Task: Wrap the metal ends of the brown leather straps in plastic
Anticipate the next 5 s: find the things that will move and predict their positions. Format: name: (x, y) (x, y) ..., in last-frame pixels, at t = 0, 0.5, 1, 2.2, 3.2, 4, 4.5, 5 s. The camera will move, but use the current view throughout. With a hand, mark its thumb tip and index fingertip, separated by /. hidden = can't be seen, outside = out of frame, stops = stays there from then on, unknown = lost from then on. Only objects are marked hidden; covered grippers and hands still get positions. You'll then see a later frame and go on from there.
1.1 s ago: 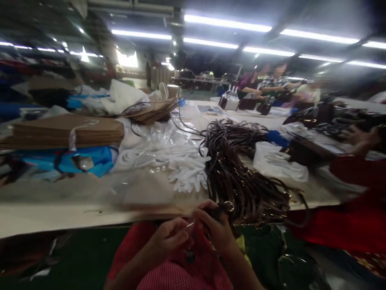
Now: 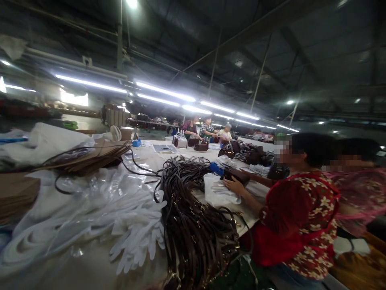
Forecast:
brown leather strap with metal clasps: outside outside (177, 280) (169, 243) (160, 266) (162, 264) (163, 262) (168, 259)

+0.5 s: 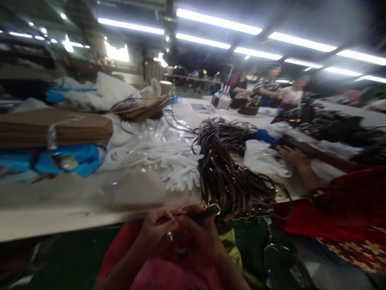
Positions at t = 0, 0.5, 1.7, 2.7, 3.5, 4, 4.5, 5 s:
brown leather strap with metal clasps: (202, 215) (218, 207) (221, 179) (211, 193) (207, 193) (211, 191) (209, 192) (189, 222)
clear plastic sleeve: (171, 231) (163, 239) (163, 244) (167, 239) (172, 244) (171, 245) stops
left hand: (181, 224)/(172, 230) (170, 227)/(166, 234) (171, 234)/(173, 228) (175, 225)/(175, 220) (187, 209)/(188, 208) (229, 171)/(231, 167) (197, 201)/(194, 202) (187, 223)/(186, 215)
right hand: (180, 223)/(181, 216) (220, 185)/(209, 186) (264, 116)/(250, 128) (235, 116)/(224, 123) (237, 134)/(228, 136) (229, 155)/(211, 158) (203, 184)/(192, 187) (192, 196)/(185, 200)

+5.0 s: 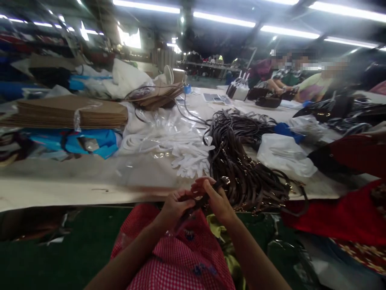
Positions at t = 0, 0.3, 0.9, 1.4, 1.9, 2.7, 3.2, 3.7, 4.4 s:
brown leather strap with metal clasps: (200, 203) (199, 208) (204, 218) (203, 216) (197, 217) (212, 200) (208, 200) (198, 200) (172, 183)
clear plastic sleeve: (181, 222) (183, 220) (186, 229) (186, 230) (184, 225) (185, 207) (190, 210) (169, 216) (128, 231)
left hand: (198, 204)/(197, 197) (191, 204)/(192, 198) (191, 220)/(191, 224) (189, 224)/(192, 238) (191, 222)/(190, 230) (193, 206)/(187, 205) (206, 203)/(199, 202) (154, 236)/(156, 224) (81, 259)/(86, 262)
right hand: (205, 180)/(197, 183) (204, 189)/(195, 191) (206, 201)/(197, 199) (208, 199)/(198, 201) (196, 213)/(184, 205) (218, 201)/(208, 195) (218, 192)/(211, 190) (228, 172)/(221, 170) (193, 159)/(190, 157)

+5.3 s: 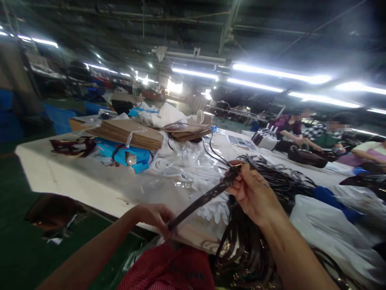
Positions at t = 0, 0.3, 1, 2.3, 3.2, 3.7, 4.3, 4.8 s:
brown leather strap with metal clasps: (208, 196) (203, 194) (191, 190) (215, 200) (225, 211) (228, 218) (229, 225) (228, 229)
clear plastic sleeve: (180, 221) (183, 212) (172, 221) (200, 226) (218, 223) (219, 240) (219, 250) (215, 248)
left hand: (170, 243)/(176, 240) (142, 266)/(143, 261) (196, 190)/(197, 197) (217, 197)/(208, 199) (223, 212)/(213, 215) (231, 217)/(229, 221) (231, 223)/(221, 223) (230, 225)/(223, 225)

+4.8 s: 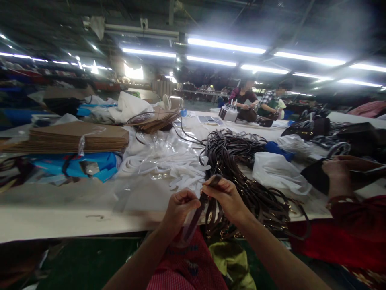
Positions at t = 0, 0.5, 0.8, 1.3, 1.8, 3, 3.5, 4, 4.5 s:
brown leather strap with metal clasps: (200, 208) (199, 209) (202, 199) (199, 198) (198, 198) (195, 199) (196, 201) (194, 205) (194, 209)
clear plastic sleeve: (190, 230) (186, 231) (188, 225) (183, 233) (185, 221) (180, 238) (181, 240) (183, 243) (185, 242)
left hand: (201, 203)/(195, 205) (201, 202)/(197, 203) (195, 193)/(201, 197) (200, 200)/(203, 210) (199, 199)/(194, 198) (198, 200)/(198, 209) (200, 199)/(200, 209) (196, 203)/(200, 203) (199, 203)/(201, 204)
right hand: (201, 188)/(204, 187) (204, 189)/(205, 191) (208, 182)/(210, 183) (206, 180)/(207, 180) (200, 189)/(202, 187) (199, 181)/(203, 182) (196, 190)/(198, 193) (196, 190)/(198, 193) (195, 195)/(197, 199)

